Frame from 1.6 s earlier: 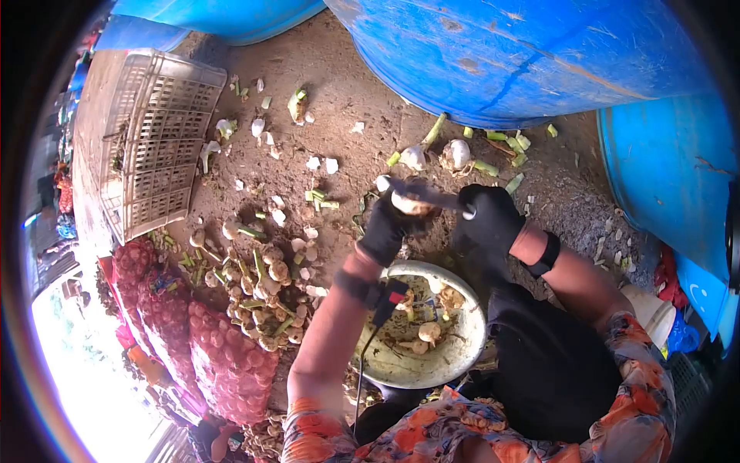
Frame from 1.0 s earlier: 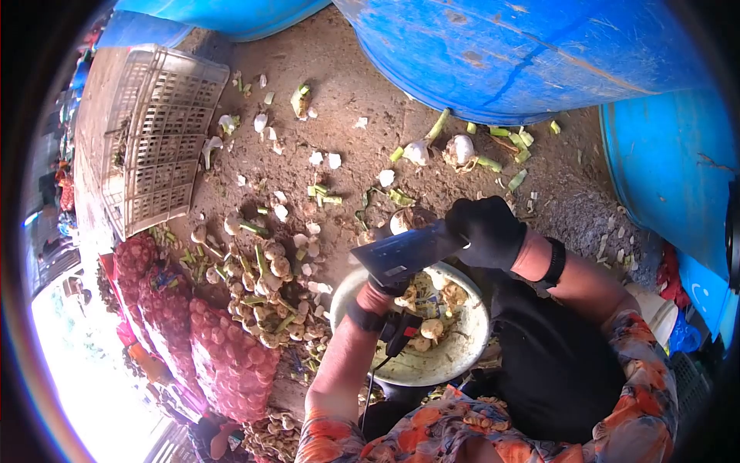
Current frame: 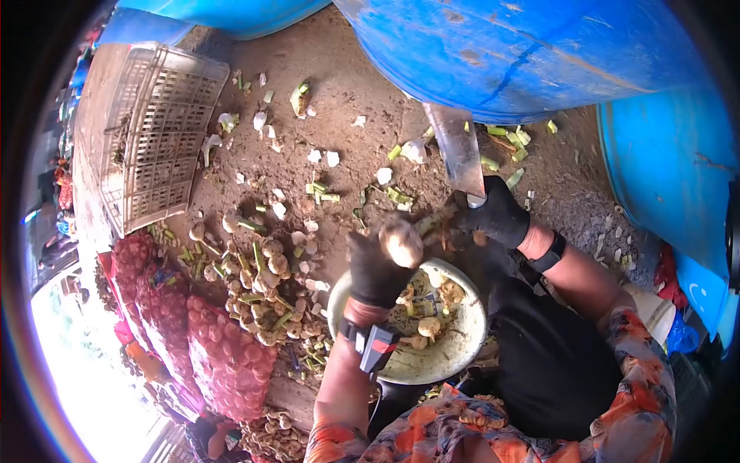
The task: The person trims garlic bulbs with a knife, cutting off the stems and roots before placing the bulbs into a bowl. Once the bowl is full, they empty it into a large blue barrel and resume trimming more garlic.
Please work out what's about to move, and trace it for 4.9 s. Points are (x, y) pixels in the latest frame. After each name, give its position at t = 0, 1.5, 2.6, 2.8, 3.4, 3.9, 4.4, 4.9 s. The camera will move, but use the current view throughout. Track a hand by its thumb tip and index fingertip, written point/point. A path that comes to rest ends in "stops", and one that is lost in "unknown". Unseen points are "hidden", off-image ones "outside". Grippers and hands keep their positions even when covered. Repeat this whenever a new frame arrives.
cleaver knife: (459, 153) (446, 200) (419, 269) (430, 222) (453, 160) (439, 213) (447, 145) (409, 241)
garlic bulb: (414, 150) (374, 188) (404, 249) (414, 276) (386, 250) (367, 257) hidden hidden
garlic bulb: (458, 147) (458, 147) (458, 147) (458, 147) (458, 147) (458, 147) (458, 147) (389, 210)
left hand: (372, 222)/(398, 214) (384, 203)/(378, 177) (420, 259)/(420, 235) (434, 311)/(438, 270) (404, 244)/(401, 236) (384, 250)/(374, 244) (425, 225)/(417, 208) (401, 237)/(395, 217)
right hand: (457, 218)/(457, 204) (462, 212)/(463, 206) (450, 254)/(458, 243) (465, 229)/(471, 222) (454, 224)/(453, 204) (464, 243)/(466, 236) (473, 172)/(472, 161) (447, 229)/(445, 219)

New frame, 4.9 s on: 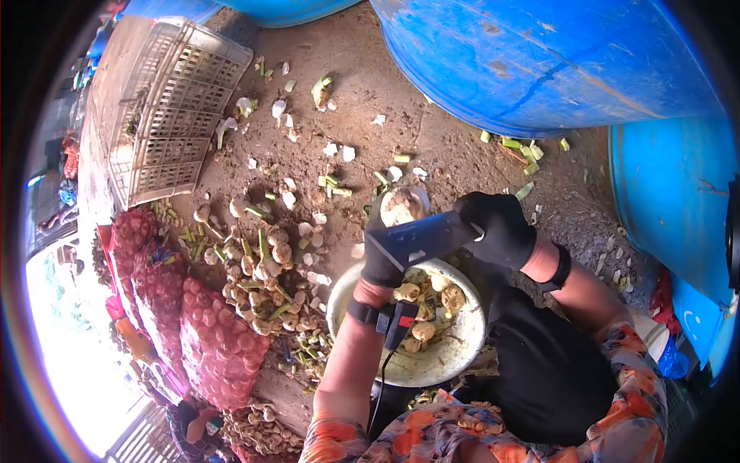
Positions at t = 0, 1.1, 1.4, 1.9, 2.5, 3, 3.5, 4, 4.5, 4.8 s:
cleaver knife: (422, 240) (450, 210) (429, 261) (429, 216) (408, 258) (404, 249) (402, 244) (383, 258) (353, 392) (356, 335)
garlic bulb: (404, 208) (420, 279) (372, 217) (365, 245) hidden hidden hidden hidden hidden hidden
garlic bulb: hidden hidden hidden hidden (277, 242) (289, 250) (299, 284) (304, 366) (337, 367) (342, 356)
left hand: (413, 236)/(408, 216) (421, 326)/(423, 252) (338, 220)/(383, 199) (354, 250)/(370, 235) (289, 260)/(275, 241) (309, 263)/(289, 232) (320, 301)/(297, 260) (341, 379)/(307, 354) (367, 381)/(342, 348) (380, 370)/(356, 350)
right hand: (460, 231)/(460, 221) (482, 222)/(487, 215) (460, 264)/(465, 255) (439, 241)/(445, 235) (424, 271)/(429, 257) (419, 267)/(424, 254) (421, 266)/(421, 246) (408, 273)/(410, 258) (386, 367)/(384, 365) (385, 324)/(383, 318)

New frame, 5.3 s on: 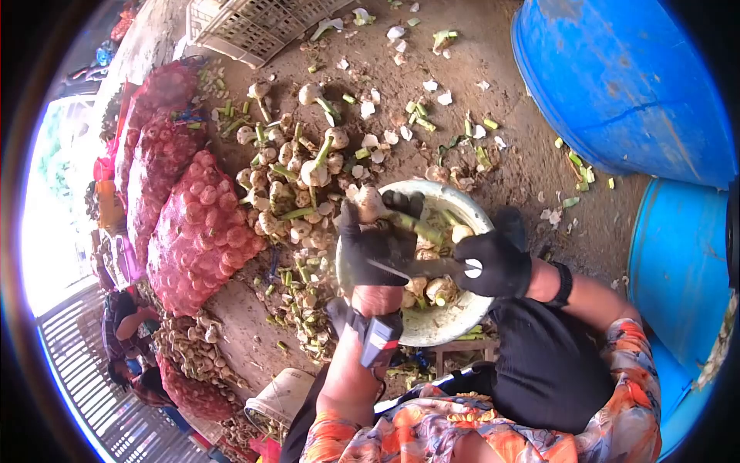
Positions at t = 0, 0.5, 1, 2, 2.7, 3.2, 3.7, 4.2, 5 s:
cleaver knife: (422, 269) (439, 210) (444, 176) (401, 224) (464, 178) (452, 155) (445, 171) (403, 192) (442, 178)
garlic bulb: (368, 205) (406, 217) hidden hidden hidden hidden hidden hidden hidden
garlic bulb: (314, 172) (314, 172) (304, 154) (404, 206) (386, 178) (390, 193) (469, 244) stops
garlic bulb: hidden hidden hidden hidden hidden hidden (321, 180) (361, 168) (421, 215)
left hand: (349, 205)/(381, 195) (395, 212)/(413, 207) (318, 165)/(316, 159) (411, 198)/(417, 182) (356, 156)/(407, 156) (380, 181)/(391, 165) (335, 181)/(313, 179) (364, 174)/(358, 152) (431, 214)/(436, 192)
right hand: (460, 270)/(466, 264) (464, 226)/(462, 213) (461, 211)/(463, 201) (451, 215)/(445, 204) (484, 199)/(488, 193) (456, 195)/(460, 190) (458, 208)/(460, 199) (445, 197)/(448, 190) (473, 192)/(468, 183)

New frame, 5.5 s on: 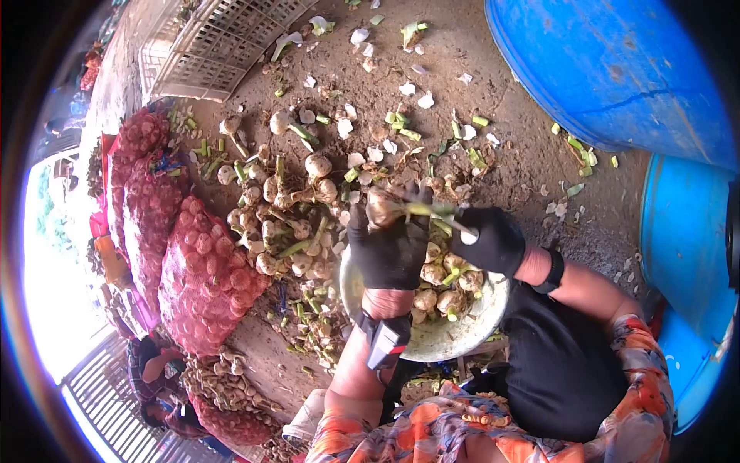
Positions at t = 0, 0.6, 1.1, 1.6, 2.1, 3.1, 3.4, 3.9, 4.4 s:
cleaver knife: (434, 213) (443, 192) (430, 194) (399, 240) (424, 225) (451, 146) (441, 211) (445, 159) (399, 198)
garlic bulb: (384, 207) (436, 284) hidden hidden hidden hidden hidden hidden hidden
garlic bulb: (326, 191) (326, 191) (330, 186) (399, 212) (408, 227) (426, 252) (397, 246) (434, 323) (434, 323)
garlic bulb: (318, 166) (318, 166) (318, 166) (318, 166) (318, 166) (318, 166) (318, 166) (319, 164) (354, 161)
left hand: (371, 203)/(390, 191) (370, 228)/(355, 201) (336, 196)/(327, 174) (404, 226)/(408, 207) (436, 263)/(428, 222) (439, 233)/(447, 231) (403, 214)/(420, 216) (333, 172)/(304, 154) (372, 171)/(348, 135)
right hand: (454, 244)/(461, 236) (466, 228)/(466, 216) (461, 224)/(463, 213) (450, 231)/(442, 217) (468, 216)/(465, 207) (476, 191)/(477, 179) (470, 232)/(468, 219) (464, 208)/(465, 198) (448, 194)/(445, 183)

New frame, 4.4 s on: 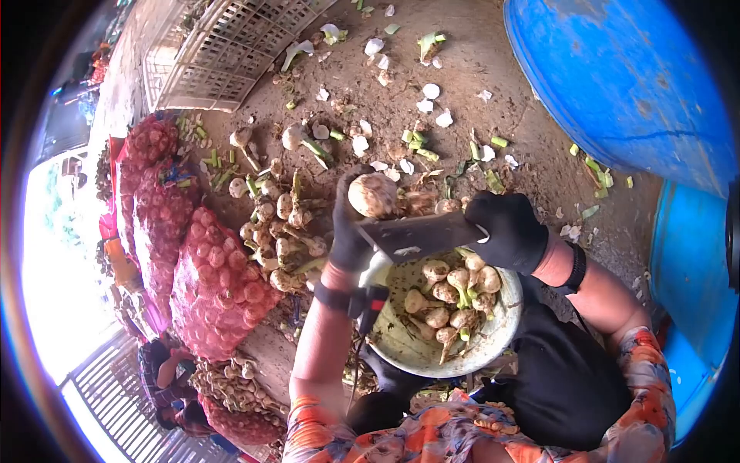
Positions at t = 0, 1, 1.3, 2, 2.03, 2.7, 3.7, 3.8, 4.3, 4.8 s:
cleaver knife: (419, 236) (485, 182) (470, 242) (461, 181) (462, 187) (470, 191) (449, 245) (450, 245) (438, 235) (418, 287)
garlic bulb: (372, 194) (462, 239) (400, 178) (412, 222) (403, 227) (385, 266) (416, 278) (416, 278) (416, 278) hidden
garlic bulb: hidden hidden hidden hidden hidden hidden hidden hidden (333, 250) (413, 261)
left hand: (392, 210)/(366, 168) (487, 285)/(481, 229) (375, 183)/(414, 164) (387, 219)/(399, 202) (374, 222)/(389, 203) (370, 279)/(364, 246) (347, 250)/(335, 228) (348, 255)/(339, 233) (337, 251)/(339, 238) (429, 286)/(422, 252)
right hand: (468, 234)/(466, 223) (509, 204)/(513, 201) (502, 255)/(509, 250) (486, 217)/(488, 211) (486, 222)/(488, 216) (488, 234)/(489, 223) (473, 284)/(475, 267) (473, 283)/(478, 266) (457, 278)/(462, 266) (462, 280)/(465, 273)

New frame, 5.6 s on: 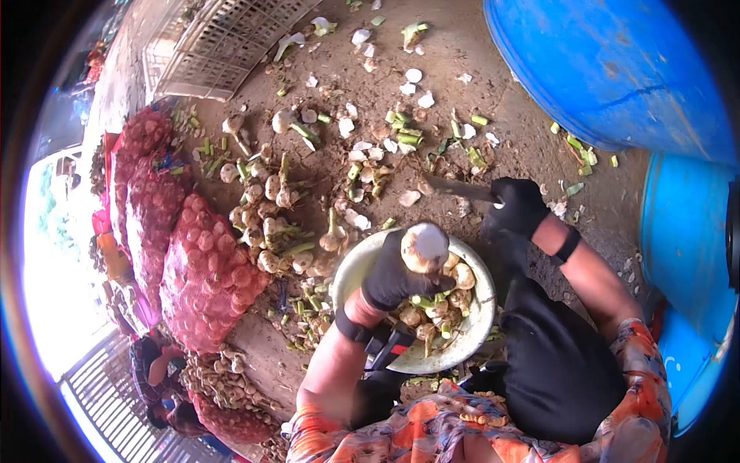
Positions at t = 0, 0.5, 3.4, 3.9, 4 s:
cleaver knife: (458, 189) (469, 151) (454, 155) (428, 178) (432, 195)
garlic bulb: (424, 247) (399, 224) hidden hidden hidden
garlic bulb: (331, 241) (331, 241) (396, 217) (388, 219) (356, 221)
left hand: (451, 279)/(441, 240) (383, 222)/(415, 203) (410, 209)/(409, 196) (405, 213)/(393, 206) (391, 226)/(384, 213)
right hand: (485, 205)/(489, 199) (463, 215)/(469, 205) (451, 220)/(460, 213) (455, 222)/(459, 215) (459, 234)/(459, 223)

